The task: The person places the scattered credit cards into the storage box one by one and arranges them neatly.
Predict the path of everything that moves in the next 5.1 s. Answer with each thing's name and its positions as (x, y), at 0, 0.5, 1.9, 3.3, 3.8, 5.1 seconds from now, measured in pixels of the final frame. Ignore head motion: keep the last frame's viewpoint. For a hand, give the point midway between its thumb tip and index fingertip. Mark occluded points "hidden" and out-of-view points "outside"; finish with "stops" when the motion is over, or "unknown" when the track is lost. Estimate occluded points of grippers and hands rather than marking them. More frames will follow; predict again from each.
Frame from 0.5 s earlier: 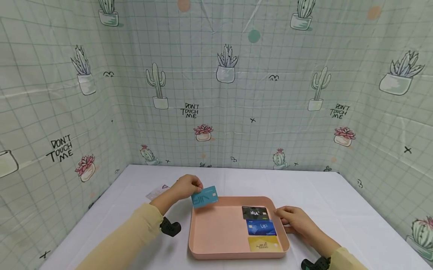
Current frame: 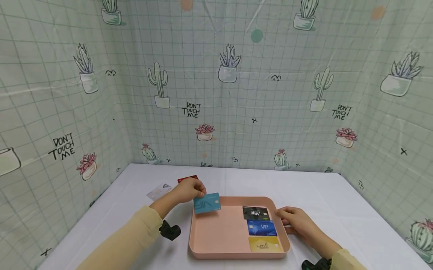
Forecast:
teal VIP card: (207, 203) (208, 211) (209, 225) (210, 242) (211, 243) (212, 247)
left hand: (206, 193) (208, 200) (210, 214) (212, 229) (212, 232) (212, 238)

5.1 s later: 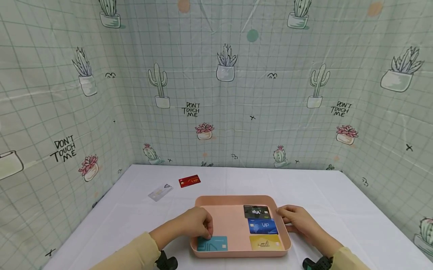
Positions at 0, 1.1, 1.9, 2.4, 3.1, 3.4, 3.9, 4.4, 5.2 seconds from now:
left hand: (212, 234) (210, 218) (203, 208) (196, 203) (187, 200) (181, 198) (174, 198) (168, 194) (160, 191)

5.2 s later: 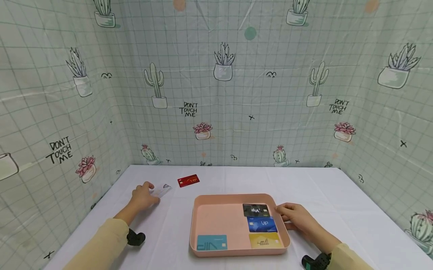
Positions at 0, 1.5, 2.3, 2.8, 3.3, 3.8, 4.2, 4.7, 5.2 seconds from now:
white card with diamond picture: (161, 191) (165, 194) (170, 189) (180, 184) (192, 189) (200, 196) (204, 201) (209, 207) (213, 214)
left hand: (158, 192) (162, 195) (168, 188) (177, 185) (188, 189) (196, 195) (199, 197) (205, 199) (211, 207)

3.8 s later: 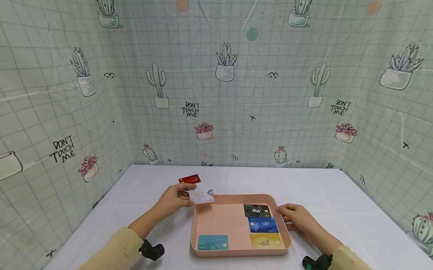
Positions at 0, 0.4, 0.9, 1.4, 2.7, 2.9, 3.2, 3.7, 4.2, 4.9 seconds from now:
white card with diamond picture: (202, 196) (205, 201) (210, 208) (214, 214) (211, 225) stops
left hand: (197, 195) (200, 197) (206, 199) (212, 207) (207, 221) (206, 222) (206, 221) (205, 221) (207, 213) (202, 191)

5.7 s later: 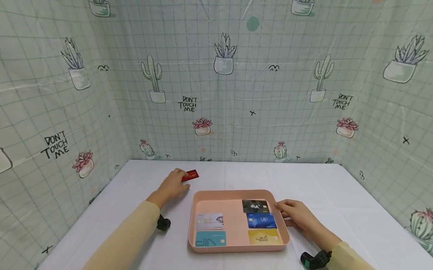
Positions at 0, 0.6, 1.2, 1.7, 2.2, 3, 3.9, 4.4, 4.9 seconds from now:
red VIP card: (189, 175) (190, 178) (190, 182) (190, 181) (192, 179) (206, 186) (213, 200) (215, 205) (213, 206)
left hand: (191, 179) (188, 183) (188, 184) (189, 184) (193, 181) (206, 188) (213, 203) (212, 206) (210, 209)

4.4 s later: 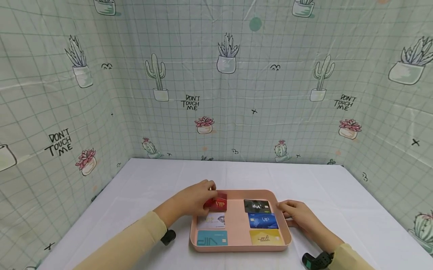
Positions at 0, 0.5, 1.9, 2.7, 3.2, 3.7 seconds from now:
left hand: (213, 204) (211, 207) (236, 214) (246, 217) (251, 227) (248, 227)

